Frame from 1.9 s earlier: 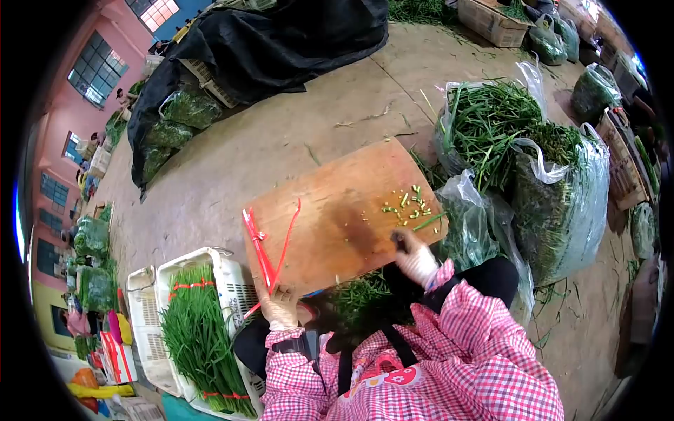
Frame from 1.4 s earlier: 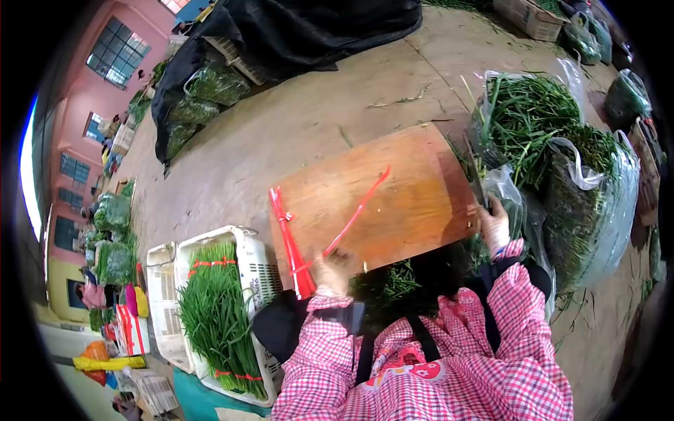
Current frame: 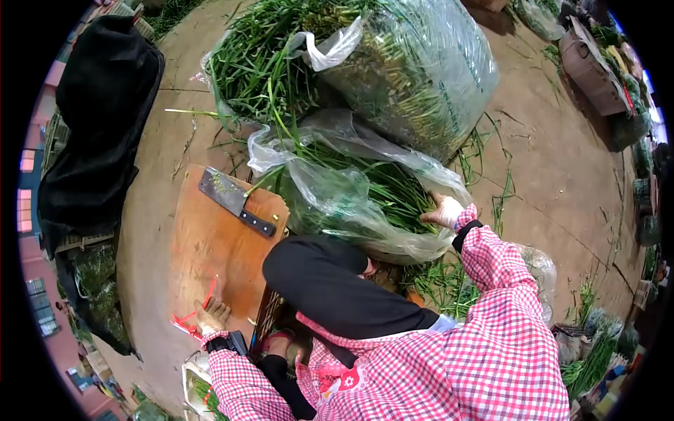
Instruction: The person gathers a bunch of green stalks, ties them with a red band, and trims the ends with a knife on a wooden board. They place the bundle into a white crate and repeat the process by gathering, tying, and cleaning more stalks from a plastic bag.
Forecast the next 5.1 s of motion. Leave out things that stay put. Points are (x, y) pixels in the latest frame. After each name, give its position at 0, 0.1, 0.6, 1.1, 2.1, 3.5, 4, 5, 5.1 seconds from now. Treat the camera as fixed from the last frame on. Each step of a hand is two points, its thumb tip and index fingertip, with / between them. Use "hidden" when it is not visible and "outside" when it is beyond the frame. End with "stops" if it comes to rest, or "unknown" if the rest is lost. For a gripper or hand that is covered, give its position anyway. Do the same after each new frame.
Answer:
single red tie band: (209, 298) (211, 298) (211, 270) stops
bunch of green stalks: (388, 189) (385, 191) (361, 199) (347, 197) (366, 187) (355, 218) (362, 228) (365, 225) (357, 213)
left hand: (193, 299)/(211, 297) (191, 299)/(212, 300) (208, 290)/(224, 284) (382, 202)/(393, 207) (397, 239)/(392, 229) (388, 235)/(402, 231) (389, 247)/(406, 247) (402, 252)/(407, 243) (391, 252)/(402, 250)
right hand: (421, 218)/(431, 190) (417, 219)/(428, 186) (397, 258)/(405, 225) (400, 255)/(395, 229) (414, 218)/(408, 206) (418, 235)/(425, 234) (421, 267)/(420, 255) (382, 252)/(366, 226) (381, 249)/(366, 226)

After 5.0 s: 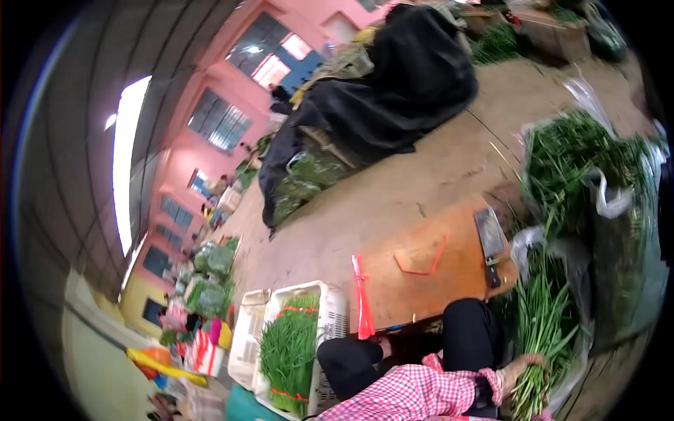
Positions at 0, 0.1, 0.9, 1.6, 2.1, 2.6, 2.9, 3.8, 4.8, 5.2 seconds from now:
bunch of green stalks: (540, 332) (545, 320) (557, 310) (444, 226) (397, 203) (419, 213) (386, 252) (312, 323) (318, 315) (322, 319)
left hand: (545, 361)/(550, 360) (547, 350)/(551, 355) (533, 352)/(544, 361) (429, 309)/(444, 281) (399, 241)/(408, 225) (421, 232)/(424, 226) (390, 274)/(399, 262) (267, 304)/(274, 303) (268, 297)/(279, 295) (269, 294)/(281, 291)
right hand: (524, 362)/(535, 336) (525, 360)/(534, 338) (546, 390)/(548, 361) (422, 268)/(427, 251) (398, 237)/(396, 223) (412, 244)/(409, 231) (384, 284)/(379, 266) (447, 344)/(450, 340) (426, 362)/(424, 356) (385, 340)/(387, 302)

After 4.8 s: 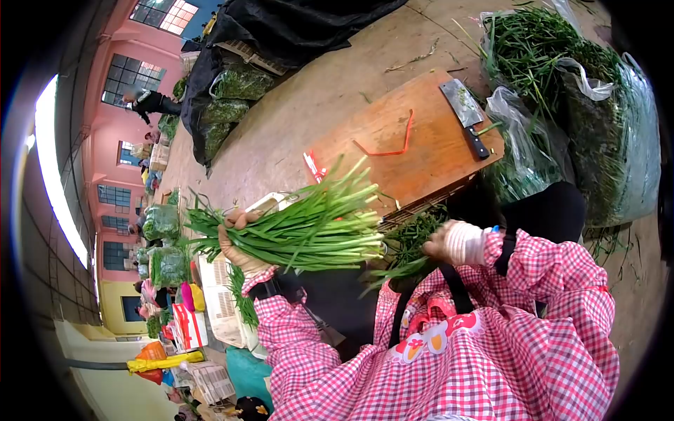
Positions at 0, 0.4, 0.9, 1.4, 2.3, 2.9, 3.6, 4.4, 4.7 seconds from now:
bunch of green stalks: (293, 229) (300, 235) (306, 241) (315, 224) (306, 206) (307, 215) (307, 231) (306, 237) (292, 242)
left hand: (220, 228)/(234, 219) (219, 224)/(235, 212) (221, 231)/(233, 221) (238, 231)/(249, 219) (243, 232)/(252, 215) (234, 220)/(245, 215) (231, 228)/(245, 222) (234, 225)/(243, 231) (220, 235)/(230, 238)
right hand: (440, 257)/(434, 250) (398, 237)/(384, 185) (428, 263)/(425, 263) (385, 256)/(364, 234) (416, 247)/(408, 217) (404, 263)/(412, 276) (385, 209)/(381, 204) (399, 229)/(400, 250) (465, 251)/(466, 233)

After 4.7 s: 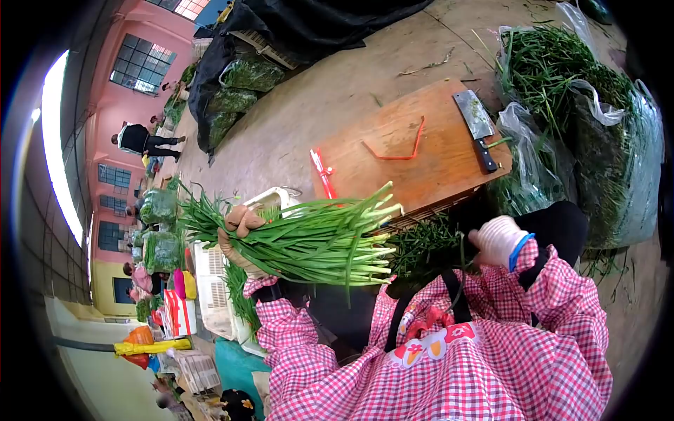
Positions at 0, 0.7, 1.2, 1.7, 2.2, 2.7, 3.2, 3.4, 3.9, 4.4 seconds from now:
bunch of green stalks: (295, 240) (307, 253) (306, 258) (297, 266) (284, 289) (301, 302) (314, 269) (315, 237) (306, 224) (314, 219)
left hand: (222, 227)/(232, 232) (240, 236)/(246, 237) (237, 242)/(245, 244) (222, 260)/(231, 260) (205, 294)/(220, 294) (230, 313)/(231, 320) (228, 235)/(235, 237) (230, 222)/(242, 215) (239, 229)/(248, 216) (243, 230)/(254, 214)
right hand: (467, 262)/(469, 245) (402, 253)/(386, 226) (422, 250)/(415, 251) (405, 278)/(388, 269) (457, 266)/(448, 226) (405, 242)/(401, 238) (389, 281)/(358, 256) (407, 283)/(408, 285) (459, 276)/(455, 252) (381, 244)/(371, 235)

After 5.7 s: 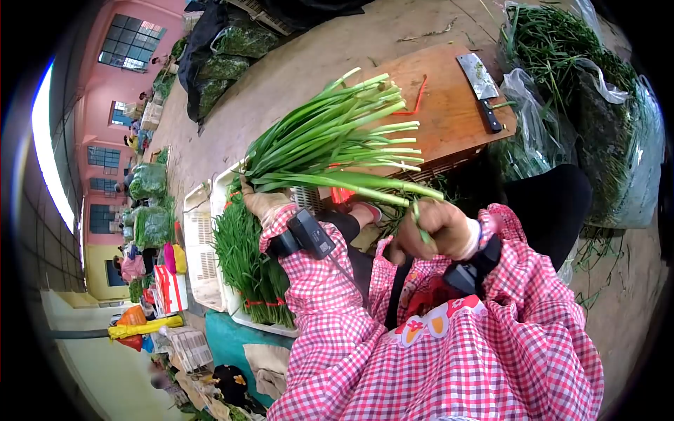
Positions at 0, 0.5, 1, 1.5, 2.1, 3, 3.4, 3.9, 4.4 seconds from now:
bunch of green stalks: (321, 139) (321, 145) (322, 151) (320, 156) (326, 167) (302, 181) (301, 185) (306, 185) (309, 190)
left hand: (237, 174)/(247, 161) (235, 178)/(245, 165) (244, 185)/(254, 171) (236, 186)/(247, 172) (238, 182)/(252, 158) (208, 170)/(227, 155) (220, 174)/(229, 168) (214, 182)/(222, 177) (224, 171)/(237, 173)
right hand: (429, 222)/(426, 247) (436, 194)/(435, 177) (380, 176)/(380, 162) (472, 235)/(469, 228) (401, 189)/(399, 168) (403, 199)/(386, 191) (429, 208)/(414, 202) (429, 183)/(419, 161) (453, 132)/(438, 130)

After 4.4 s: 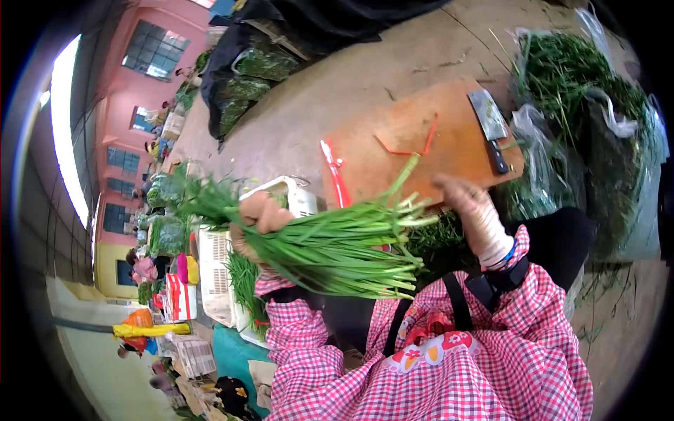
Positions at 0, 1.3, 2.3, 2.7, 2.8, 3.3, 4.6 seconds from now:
bunch of green stalks: (311, 244) (290, 228) (398, 104) (467, 170) (466, 172) (451, 172) (455, 175)
left hand: (235, 224)/(248, 225) (253, 200)/(270, 206) (423, 88)/(417, 92) (383, 169)/(395, 143) (407, 194)/(430, 175) (445, 217)/(460, 223) (457, 237)/(463, 243)
right hand: (449, 190)/(438, 184) (421, 229)/(412, 208) (383, 172)/(393, 128) (480, 140)/(452, 111) (479, 139)/(453, 118) (453, 153)/(448, 156) (460, 238)/(462, 251)

